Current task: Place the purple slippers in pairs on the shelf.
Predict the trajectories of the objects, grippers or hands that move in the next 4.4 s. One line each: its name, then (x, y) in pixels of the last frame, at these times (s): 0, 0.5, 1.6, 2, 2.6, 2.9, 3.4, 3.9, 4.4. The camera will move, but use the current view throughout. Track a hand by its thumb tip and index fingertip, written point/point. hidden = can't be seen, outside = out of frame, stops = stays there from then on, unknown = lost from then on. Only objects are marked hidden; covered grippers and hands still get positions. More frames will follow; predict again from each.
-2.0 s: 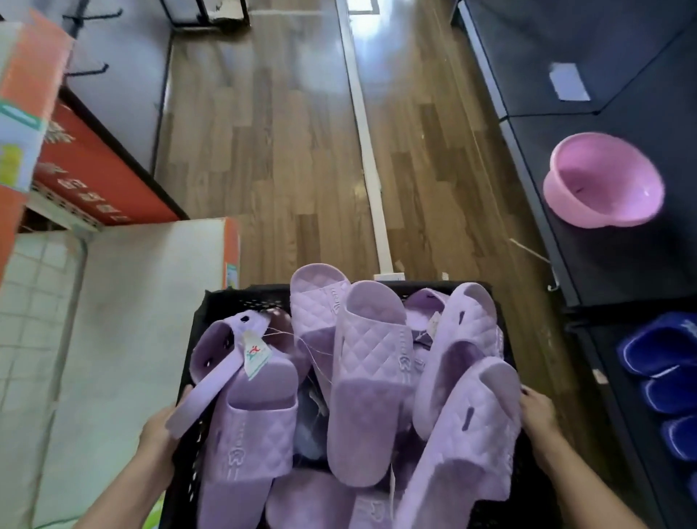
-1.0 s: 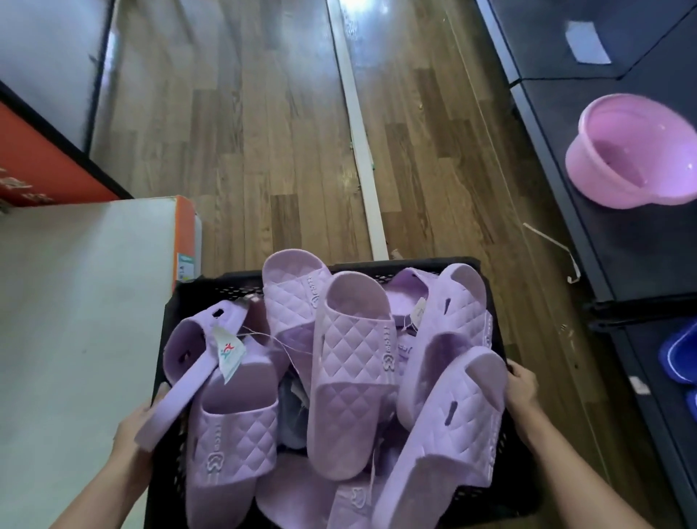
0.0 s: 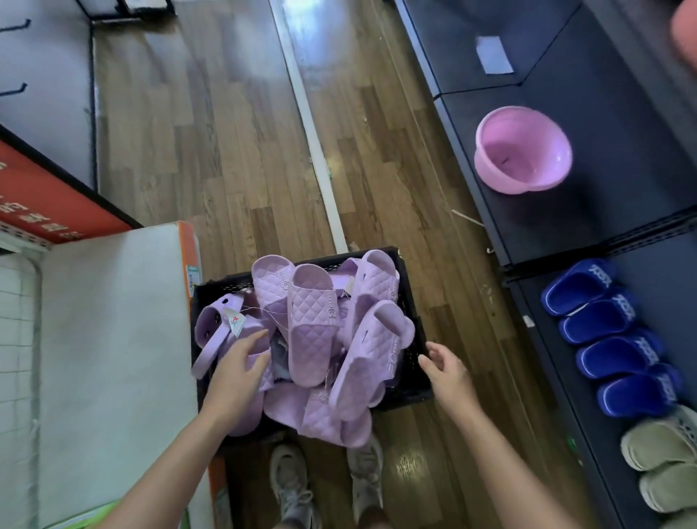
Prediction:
purple quilted slipper: (368, 360) (365, 360) (336, 346) (380, 345) (445, 324) (454, 299) (418, 301) (430, 296) (493, 252)
purple quilted slipper: (318, 414) (318, 414) (321, 417) (320, 423) (360, 396) (346, 361) (327, 362) (308, 336) (306, 250)
left hand: (267, 350)/(267, 329) (322, 354)/(322, 328) (335, 340)/(327, 323) (364, 324)/(368, 316) (331, 352)/(324, 347) (333, 344)/(313, 353) (335, 338)/(312, 325) (307, 339)/(296, 336) (309, 269)/(294, 218)
right hand: (420, 357)/(424, 344) (379, 339)/(386, 320) (378, 325)/(388, 304) (383, 331)/(394, 318) (454, 298)/(464, 285) (473, 269)/(468, 248) (431, 274)/(424, 251) (440, 263)/(437, 250) (527, 200)/(518, 196)

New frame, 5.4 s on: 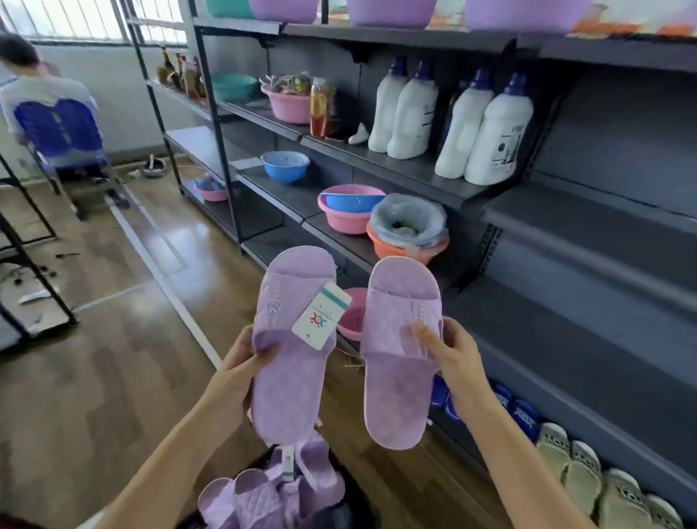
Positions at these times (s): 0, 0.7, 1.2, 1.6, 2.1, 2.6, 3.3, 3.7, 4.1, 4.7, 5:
purple quilted slipper: (401, 351) (677, 331) (692, 284) (629, 231) (593, 223) (585, 220) (587, 210) (599, 208) (599, 208) hidden hidden
purple quilted slipper: (293, 345) (566, 290) (605, 245) (560, 200) (537, 201) (541, 200) (552, 188) (560, 192) (560, 192) hidden hidden
left hand: (289, 351)/(285, 329) (531, 291)/(541, 283) (580, 244)/(591, 236) (554, 194)/(552, 187) (518, 195)/(525, 195) (543, 208)/(532, 171) (534, 202)/(528, 176) (518, 242)/(499, 222) (456, 313)/(439, 284) (280, 461)/(257, 433) (236, 507)/(221, 477)
right hand: (413, 321)/(420, 312) outside outside (653, 203)/(653, 213) (623, 193)/(619, 205) (584, 207)/(610, 195) (588, 213)/(613, 195) (574, 243)/(578, 219) (525, 301)/(515, 272) (380, 404)/(369, 372) (336, 435)/(326, 404)

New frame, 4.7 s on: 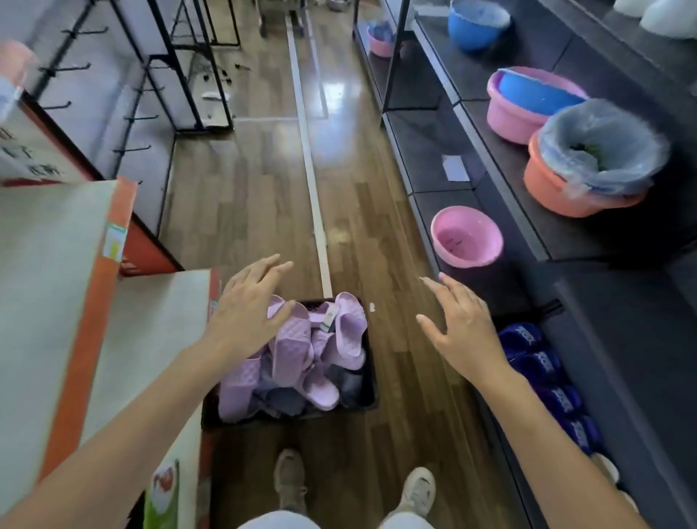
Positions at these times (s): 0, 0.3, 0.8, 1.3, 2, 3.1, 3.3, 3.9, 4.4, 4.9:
purple quilted slipper: (350, 325) (350, 325) (350, 325) (347, 329) (374, 339) (384, 338) (379, 340) (415, 296) (481, 318) (676, 481)
purple quilted slipper: (322, 315) (322, 315) (322, 315) (322, 315) (329, 313) (348, 318) (336, 320) (334, 269) (368, 251) (543, 311)
left hand: (294, 300)/(288, 267) (253, 314)/(254, 287) (287, 320)/(282, 305) (308, 323)/(306, 315) (333, 318)/(328, 308) (357, 323)/(354, 327) (343, 327)/(344, 330) (334, 280)/(335, 287) (377, 259)/(367, 270) (557, 323)/(561, 332)
right hand: (417, 313)/(425, 278) (361, 316)/(367, 285) (353, 322)/(361, 306) (334, 315)/(362, 305) (367, 334)/(392, 317) (376, 328)/(404, 321) (370, 334)/(399, 320) (397, 296)/(440, 258) (457, 305)/(539, 275) (649, 441)/outside

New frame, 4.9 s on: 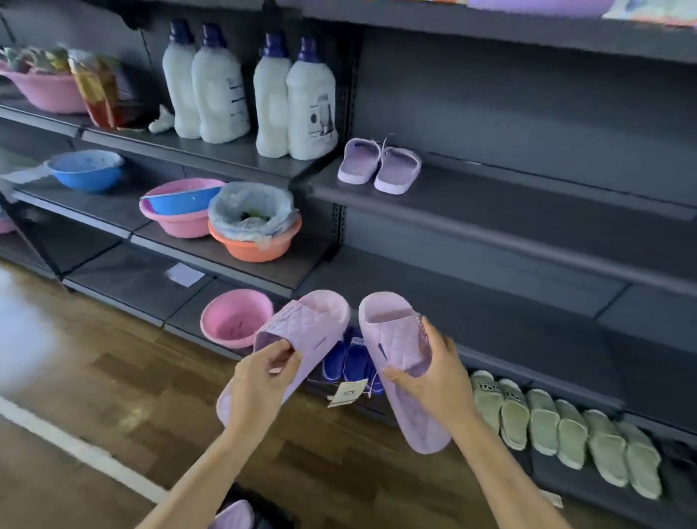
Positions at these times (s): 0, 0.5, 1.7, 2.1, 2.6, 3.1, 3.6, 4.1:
purple quilted slipper: (403, 369) (550, 300) (486, 197) (481, 189) (489, 187) (489, 187) (489, 187) hidden
purple quilted slipper: (285, 354) (452, 272) (439, 184) (439, 176) (441, 178) (441, 178) (441, 178) hidden
left hand: (297, 354)/(302, 357) (461, 272)/(459, 283) (460, 181)/(454, 180) (451, 174)/(453, 175) (472, 200)/(472, 189) (437, 268)/(434, 249) (332, 409)/(310, 378) outside
right hand: (379, 366)/(421, 309) (535, 299)/(574, 252) (474, 172)/(503, 167) (480, 182)/(498, 163) (528, 213)/(535, 189) (520, 267)/(513, 238) (426, 353)/(410, 311) (245, 524)/(221, 469)

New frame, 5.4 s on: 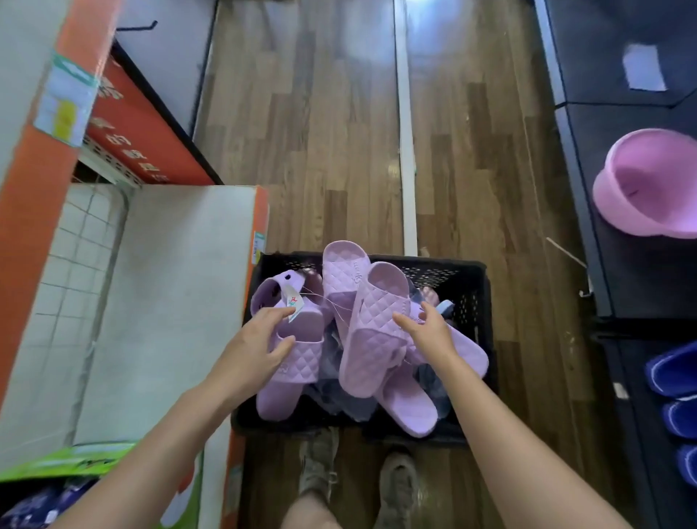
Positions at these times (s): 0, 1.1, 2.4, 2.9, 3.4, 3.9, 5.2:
purple quilted slipper: (375, 328) (407, 344) (442, 347) outside hidden hidden hidden
purple quilted slipper: (279, 297) (271, 310) (279, 318) (353, 438) hidden hidden hidden
left hand: (292, 334)/(296, 305) (259, 278)/(255, 286) (297, 305)/(278, 281) unknown
right hand: (393, 316)/(411, 304) (402, 330)/(420, 323) (441, 331)/(473, 315) outside unknown

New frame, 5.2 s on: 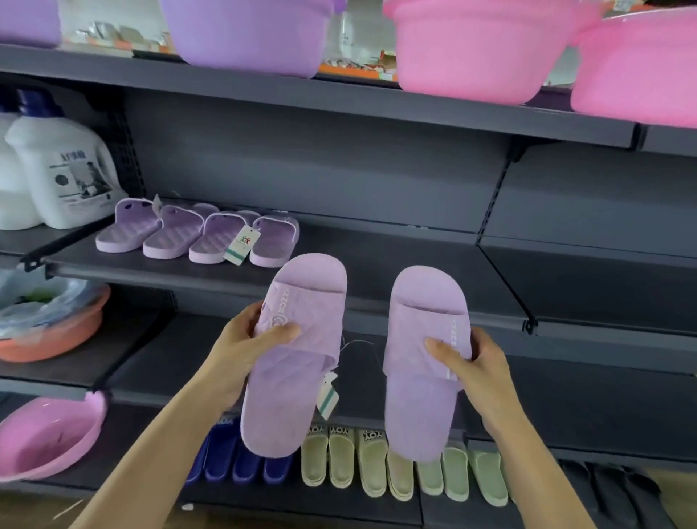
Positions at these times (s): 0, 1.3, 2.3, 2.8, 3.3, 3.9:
purple quilted slipper: (426, 362) (375, 262) (357, 251) (357, 251) (357, 251) hidden
purple quilted slipper: (294, 354) (324, 253) (325, 249) (325, 249) hidden hidden
left hand: (302, 334)/(294, 306) (319, 222)/(322, 213) (279, 308)/(282, 287) (136, 478)/(141, 431) unknown
right hand: (425, 342)/(443, 326) (386, 228)/(388, 231) (411, 321)/(416, 291) (346, 419)/(344, 371) outside unknown

